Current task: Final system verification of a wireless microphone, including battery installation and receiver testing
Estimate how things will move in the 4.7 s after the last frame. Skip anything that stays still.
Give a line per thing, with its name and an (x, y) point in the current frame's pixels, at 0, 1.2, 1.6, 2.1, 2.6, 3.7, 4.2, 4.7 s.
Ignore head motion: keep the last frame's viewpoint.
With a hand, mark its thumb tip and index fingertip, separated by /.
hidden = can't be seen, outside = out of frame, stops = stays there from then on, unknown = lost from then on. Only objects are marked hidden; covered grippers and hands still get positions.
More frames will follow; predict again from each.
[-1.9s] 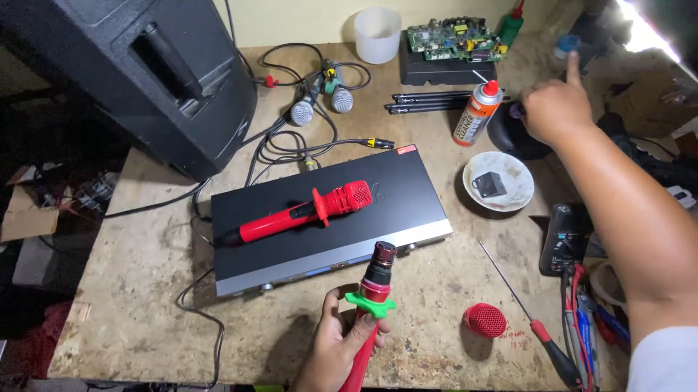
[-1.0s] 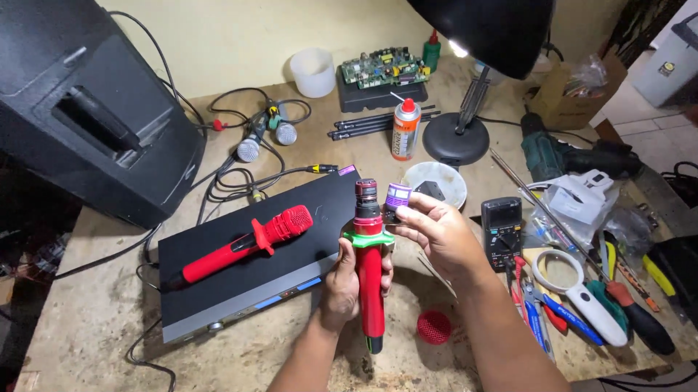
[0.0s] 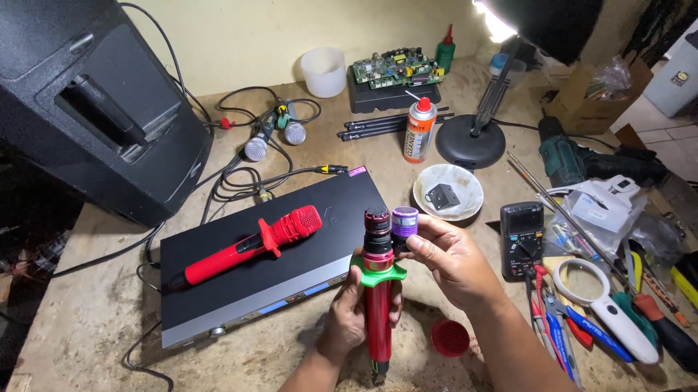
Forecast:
red microphone with green ring: (378, 292) (378, 293) (379, 299) (387, 304) stops
purple microphone capsule: (404, 226) (405, 234) (429, 227) (445, 232) (437, 217) (439, 205) (446, 229) (450, 235)
left hand: (356, 270)/(393, 260) (356, 276)/(388, 257) (356, 275)/(402, 274) (368, 270)/(412, 294) (367, 261)/(408, 295) (369, 263)/(410, 298) (370, 265)/(409, 291) (368, 266)/(407, 291)
right hand: (410, 239)/(394, 216) (409, 251)/(394, 221) (437, 244)/(421, 221) (448, 251)/(446, 225) (440, 235)/(429, 210) (438, 216)/(433, 197) (410, 239)/(428, 239) (413, 245)/(433, 241)

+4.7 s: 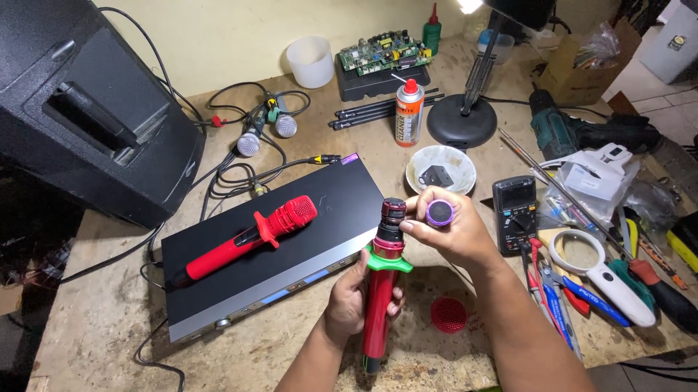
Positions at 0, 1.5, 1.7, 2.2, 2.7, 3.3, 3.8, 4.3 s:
purple microphone capsule: (440, 213) (436, 212) (430, 209) (428, 208) (425, 205) (430, 206) (420, 194) (410, 197)
left hand: (363, 250)/(402, 272) (354, 245)/(402, 250) (353, 244)/(398, 264) (353, 245)/(396, 267) stops
right hand: (404, 226)/(423, 220) (402, 217)/(419, 213) (419, 215)/(413, 216) (408, 206)/(414, 217) (408, 208)/(410, 209) (433, 186)/(416, 212) (433, 177)/(404, 185) (422, 180)/(404, 184)

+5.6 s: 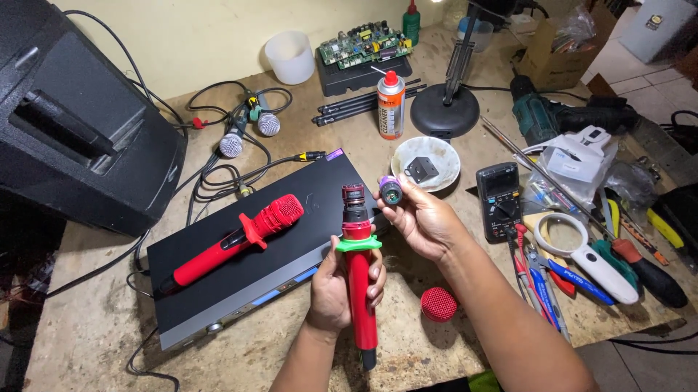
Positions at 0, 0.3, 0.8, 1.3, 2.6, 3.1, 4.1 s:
red microphone with green ring: (359, 273) (359, 273) (360, 273) (359, 274) (325, 260) (309, 260) (355, 277)
purple microphone capsule: (389, 191) (391, 189) (387, 191) (387, 185) (384, 191) (361, 194) (357, 199)
left hand: (334, 238)/(380, 229) (335, 238)/(379, 229) (334, 238)/(380, 229) (333, 238)/(378, 229) (289, 232)/(335, 212) (271, 233)/(310, 208) (335, 240)/(380, 265)
right hand: (401, 179)/(384, 180) (403, 177)/(385, 180) (397, 184)/(386, 169) (380, 199)/(395, 161) (394, 181)/(384, 177) (356, 206)/(366, 171) (391, 194)/(372, 189)

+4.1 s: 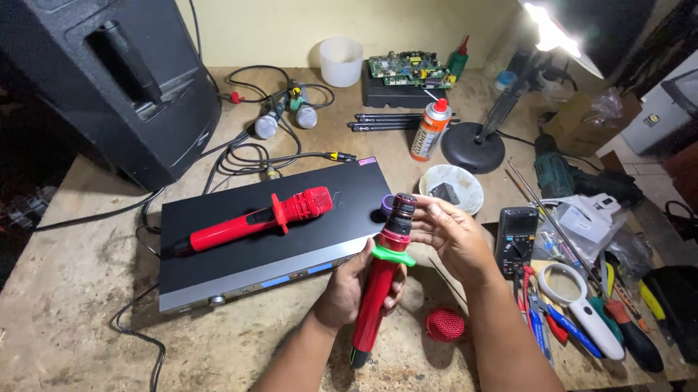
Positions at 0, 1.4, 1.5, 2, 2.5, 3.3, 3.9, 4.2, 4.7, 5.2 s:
red microphone with green ring: (381, 279) (391, 282) (391, 282) (363, 265) (366, 266) (356, 258) (355, 258) (372, 271) (382, 279) (382, 279)
purple microphone capsule: (387, 206) (387, 206) (387, 206) (393, 204) (420, 198) (414, 195) (389, 209) (391, 208) stops
left hand: (368, 239)/(407, 272) (383, 243)/(408, 266) (381, 243)/(409, 269) (347, 226)/(392, 238) (350, 224)/(386, 253) (335, 218)/(382, 222) (331, 216)/(381, 221) (359, 228)/(396, 260) (378, 239)/(408, 268) (376, 241)/(406, 272)
right hand: (431, 208)/(411, 200) (438, 199)/(421, 190) (434, 197)/(428, 186) (390, 214)/(391, 192) (433, 191)/(420, 187) (410, 204)/(425, 171) (388, 225)/(403, 179) (418, 213)/(420, 180) (430, 212)/(413, 197) (417, 228)/(415, 191)

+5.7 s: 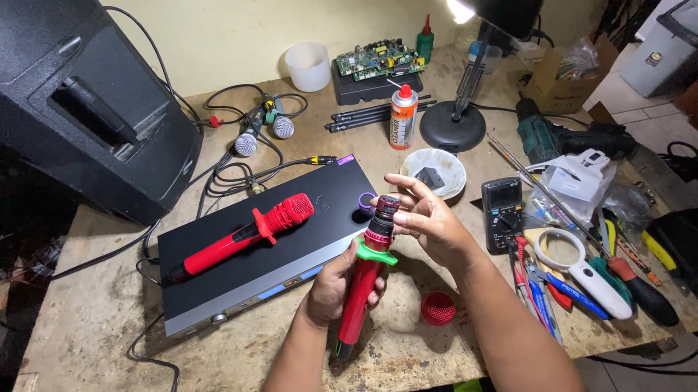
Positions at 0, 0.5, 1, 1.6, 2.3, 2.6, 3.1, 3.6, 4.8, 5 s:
red microphone with green ring: (366, 275) (367, 276) (367, 277) (366, 277) (367, 276) (369, 276) (371, 276) (370, 273) outside outside
red mesh microphone grille: (437, 308) (437, 308) (437, 308) (437, 308) (437, 308) (437, 308) (437, 308) (437, 308) (442, 320) (438, 327)
left hand: (355, 240)/(390, 263) (356, 239)/(392, 257) (356, 240)/(391, 260) (354, 239)/(392, 262) (355, 237)/(387, 263) (358, 239)/(390, 265) (361, 241)/(388, 255) (356, 242)/(387, 251) outside/(425, 371) outside/(435, 359)
right hand: (395, 218)/(387, 179) (392, 220)/(387, 176) (391, 222)/(387, 180) (392, 226)/(388, 179) (392, 214)/(391, 180) (393, 213)/(396, 181) (389, 213)/(394, 181) (401, 188)/(406, 170) (460, 299)/(425, 308) (461, 308)/(425, 305)

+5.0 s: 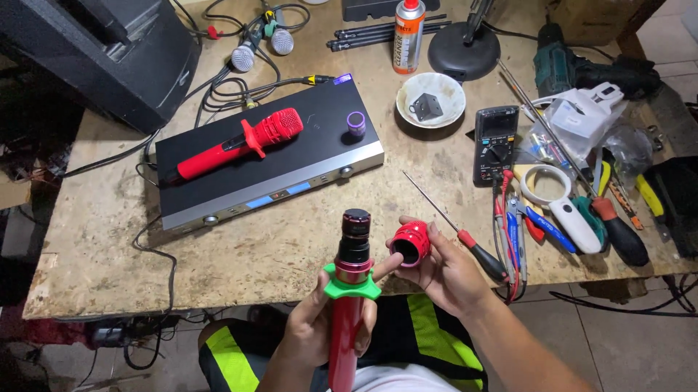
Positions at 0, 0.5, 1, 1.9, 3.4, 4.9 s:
red microphone with green ring: (348, 304) (357, 304) (330, 304) (328, 291) (436, 301) (332, 328)
red mesh microphone grille: (410, 243) (395, 262) (391, 237) (399, 197) stops
left hand: (325, 273)/(395, 260) (333, 272)/(378, 322) (304, 276)/(368, 260) (332, 287)/(308, 248) (226, 227)/(213, 228) (207, 219)/(204, 229)
right hand: (432, 225)/(400, 222) (402, 257)/(385, 238) (390, 238)/(386, 210) (350, 323)/(344, 285) (415, 334)/(420, 309) (317, 352)/(322, 344)

